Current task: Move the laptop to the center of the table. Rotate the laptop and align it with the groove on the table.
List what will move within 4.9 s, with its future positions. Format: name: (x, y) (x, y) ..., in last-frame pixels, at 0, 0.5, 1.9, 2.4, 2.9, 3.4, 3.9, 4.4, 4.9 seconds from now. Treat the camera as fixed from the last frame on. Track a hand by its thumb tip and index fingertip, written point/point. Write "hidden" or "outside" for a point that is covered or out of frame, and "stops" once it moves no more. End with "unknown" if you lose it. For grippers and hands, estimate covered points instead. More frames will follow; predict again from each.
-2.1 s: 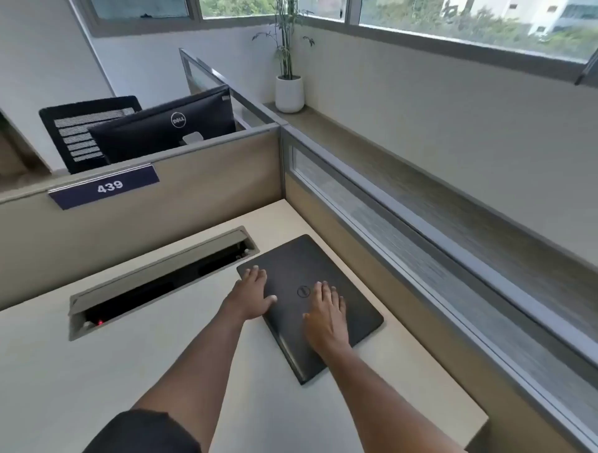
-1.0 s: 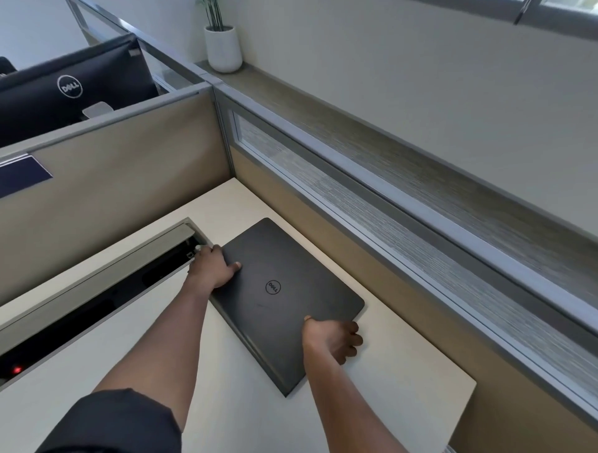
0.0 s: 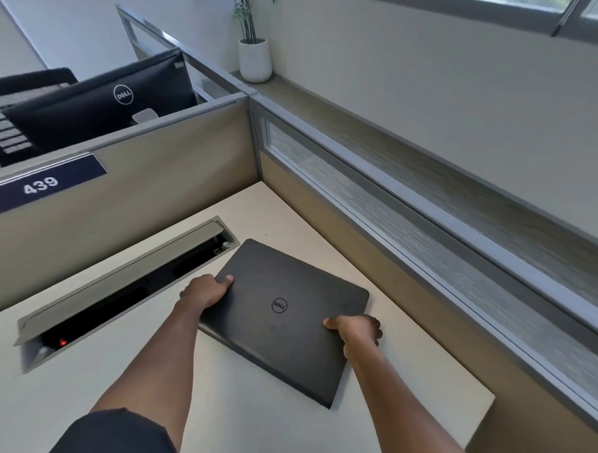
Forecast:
dark gray Dell laptop: (280, 309) (216, 352) (127, 426) (140, 413) (140, 415) (143, 414) (136, 419) (134, 425) (131, 430)
left hand: (227, 277)/(211, 289) (142, 355)/(119, 392) outside outside outside outside outside outside outside
right hand: (323, 322)/(355, 326) (269, 328)/(300, 310) (187, 363)/(213, 342) (195, 355)/(221, 334) (197, 354)/(221, 331) (200, 349)/(220, 326) (198, 354)/(218, 320) (191, 370)/(209, 330) (148, 378)/(158, 350)

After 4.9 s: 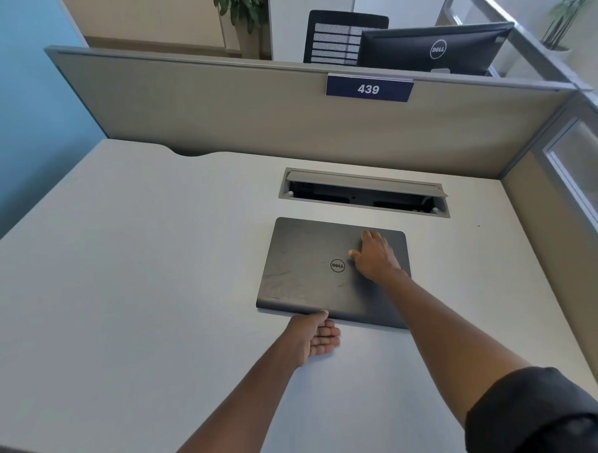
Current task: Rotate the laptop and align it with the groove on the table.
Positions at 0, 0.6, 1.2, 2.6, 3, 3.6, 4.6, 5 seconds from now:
dark gray Dell laptop: (336, 268) (336, 269) (342, 268) (341, 264) (340, 261) (334, 258) (337, 253) (336, 251)
left hand: (328, 313)/(335, 328) (335, 307)/(339, 323) (330, 302)/(324, 316) (307, 224)/(308, 229) (321, 213)/(324, 217) (329, 211)/(333, 213) (332, 230)/(332, 213) (317, 248)/(295, 228)
right hand: (352, 251)/(364, 241) (335, 237)/(344, 229) (350, 238)/(365, 225) (370, 288)/(379, 300) (353, 296)/(360, 299) (331, 289)/(334, 294) (332, 288)/(333, 301) (375, 292)/(376, 311)

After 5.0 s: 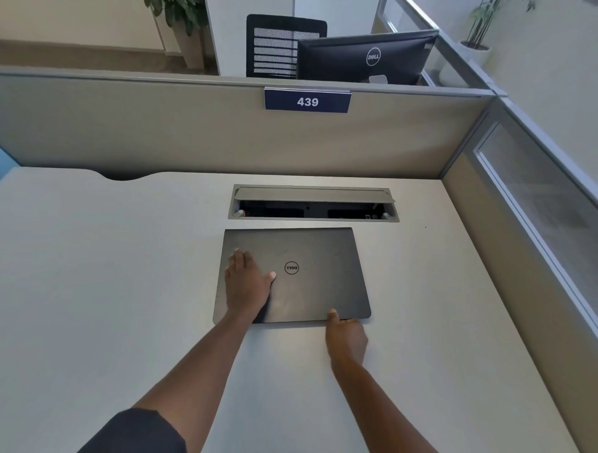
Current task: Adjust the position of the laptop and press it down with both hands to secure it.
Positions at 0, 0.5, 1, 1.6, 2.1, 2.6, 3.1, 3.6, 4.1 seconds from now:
left hand: (271, 272)/(246, 252) (249, 301)/(213, 286) (243, 307)/(217, 298) (239, 332)/(219, 322) (224, 333)/(220, 327) (222, 338)/(216, 324) (259, 303)/(254, 285) (280, 292)/(270, 264) (281, 287)/(273, 258)
right hand: (334, 311)/(337, 329) (350, 311)/(368, 311) (352, 317)/(370, 322) (350, 330)/(365, 317) (356, 328)/(365, 310) (358, 327)/(366, 309) (324, 300)/(337, 283) (299, 285)/(312, 259) (297, 284)/(312, 256)

